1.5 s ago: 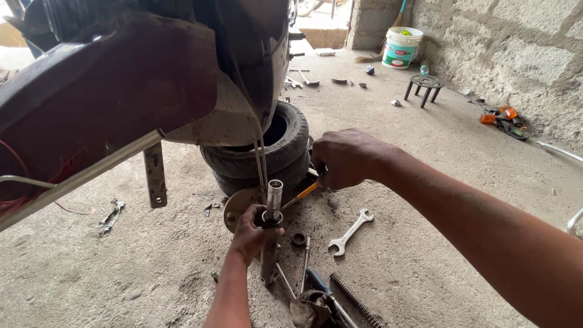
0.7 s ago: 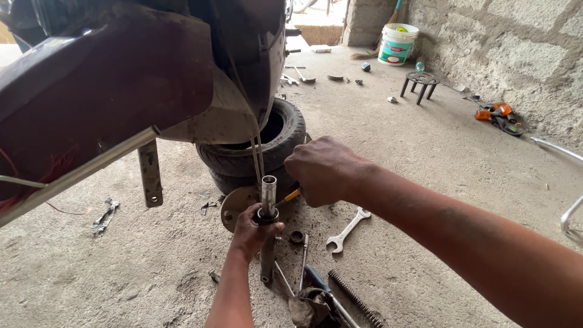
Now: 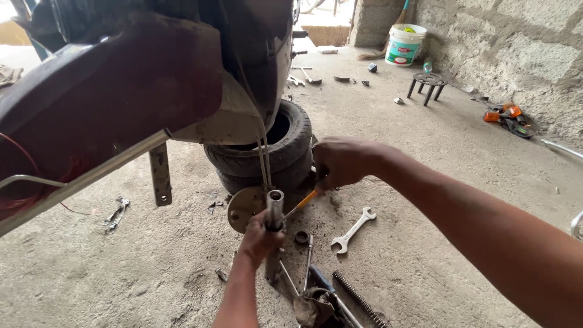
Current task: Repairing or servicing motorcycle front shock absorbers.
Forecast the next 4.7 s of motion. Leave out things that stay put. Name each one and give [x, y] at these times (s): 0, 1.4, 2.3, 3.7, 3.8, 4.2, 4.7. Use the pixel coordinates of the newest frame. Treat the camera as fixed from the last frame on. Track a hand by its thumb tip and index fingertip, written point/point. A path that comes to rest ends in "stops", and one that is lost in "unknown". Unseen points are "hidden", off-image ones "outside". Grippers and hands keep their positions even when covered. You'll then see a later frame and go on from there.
metal front fork shock absorber: [273, 233] [261, 223] [265, 227] [273, 226] [273, 226] [279, 225] [280, 225]
screwdriver with green handle and yellow shaft: [308, 198] [298, 199] [300, 231] [289, 196] [297, 185] [298, 189] [291, 176]
left hand: [286, 236]/[287, 224] [268, 212]/[258, 201] [273, 221]/[270, 204] [281, 224]/[271, 210] [284, 225]/[272, 210] [289, 225]/[283, 211] [292, 228]/[285, 213]
right hand: [322, 187]/[333, 185] [321, 201]/[326, 205] [321, 244]/[315, 237] [282, 208]/[281, 214] [291, 199]/[290, 204] [283, 219]/[282, 207] [278, 203]/[281, 198]

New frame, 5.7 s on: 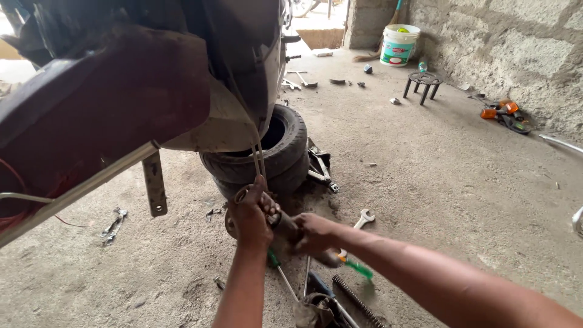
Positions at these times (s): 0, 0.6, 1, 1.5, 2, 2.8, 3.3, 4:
metal front fork shock absorber: [288, 228] [298, 219] [308, 222] [314, 194] [311, 212] [465, 155] [456, 156] [449, 157]
left hand: [260, 177]/[259, 200] [236, 165]/[231, 189] [284, 169]/[266, 190] [337, 187]/[327, 198] [326, 206]/[316, 220] [486, 181]/[486, 159] [480, 177]/[481, 154] [473, 178]/[472, 158]
right hand: [293, 257]/[281, 225] [313, 250]/[308, 237] [319, 253]/[307, 238] [323, 243]/[307, 217] [334, 245]/[328, 220] [448, 160]/[445, 138] [438, 157]/[432, 137] [438, 159]/[433, 147]

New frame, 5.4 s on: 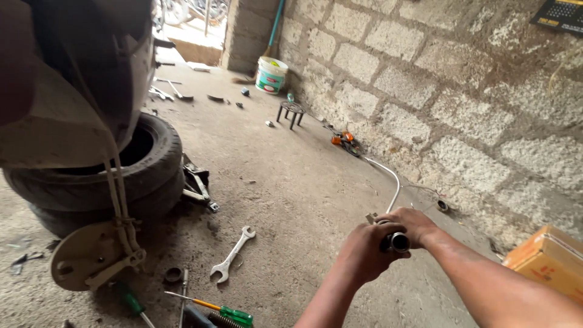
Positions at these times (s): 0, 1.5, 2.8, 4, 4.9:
metal front fork shock absorber: [390, 235] [366, 219] [118, 293] [86, 288] [84, 292]
dark dirty rag: outside outside outside outside [191, 197]
left hand: [408, 256]/[403, 235] [377, 229]/[370, 214] [163, 203]/[138, 202] [89, 256]/[76, 269] [170, 184]/[177, 183]
right hand: [388, 240]/[377, 227] [371, 230]/[370, 223] [196, 257]/[177, 231] [258, 242]/[260, 236] [186, 161]/[170, 195]

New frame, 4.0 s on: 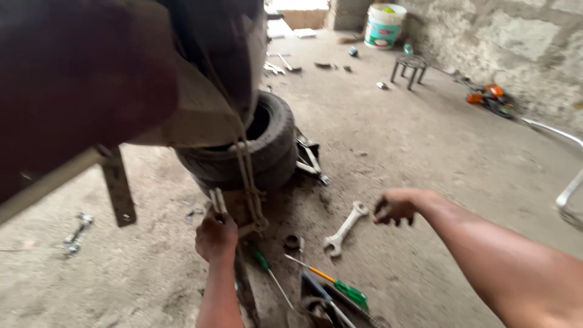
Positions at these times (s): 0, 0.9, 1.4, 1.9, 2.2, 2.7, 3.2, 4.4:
dark dirty rag: [317, 313] [309, 176] [313, 135] [305, 180] [321, 179] [256, 185] [310, 166] [342, 261]
left hand: [230, 217]/[223, 226] [292, 165]/[297, 163] [295, 162]/[319, 155] [297, 168]/[300, 180] [303, 167]/[293, 156] [233, 167]/[250, 171] [296, 171]/[315, 167] [293, 216]/[347, 219]
right hand: [375, 223]/[377, 215] [307, 142]/[292, 175] [309, 142]/[314, 129] [309, 185]/[307, 178] [313, 172]/[310, 179] [270, 226]/[252, 203] [303, 161]/[299, 165] [338, 244]/[310, 201]

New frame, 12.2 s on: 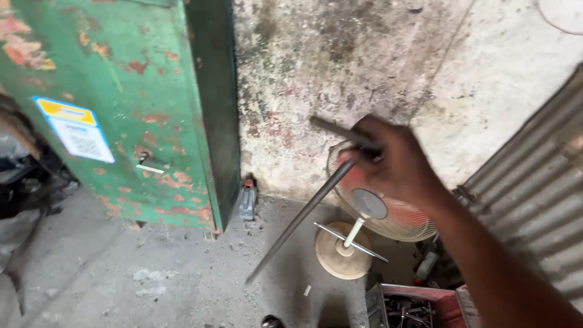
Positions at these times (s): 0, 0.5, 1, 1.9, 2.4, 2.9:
long metal T-handle wrench: [326, 189] [187, 235] outside hidden hidden hidden
right hand: [345, 150]/[361, 144] [181, 219]/[187, 201] outside outside unknown

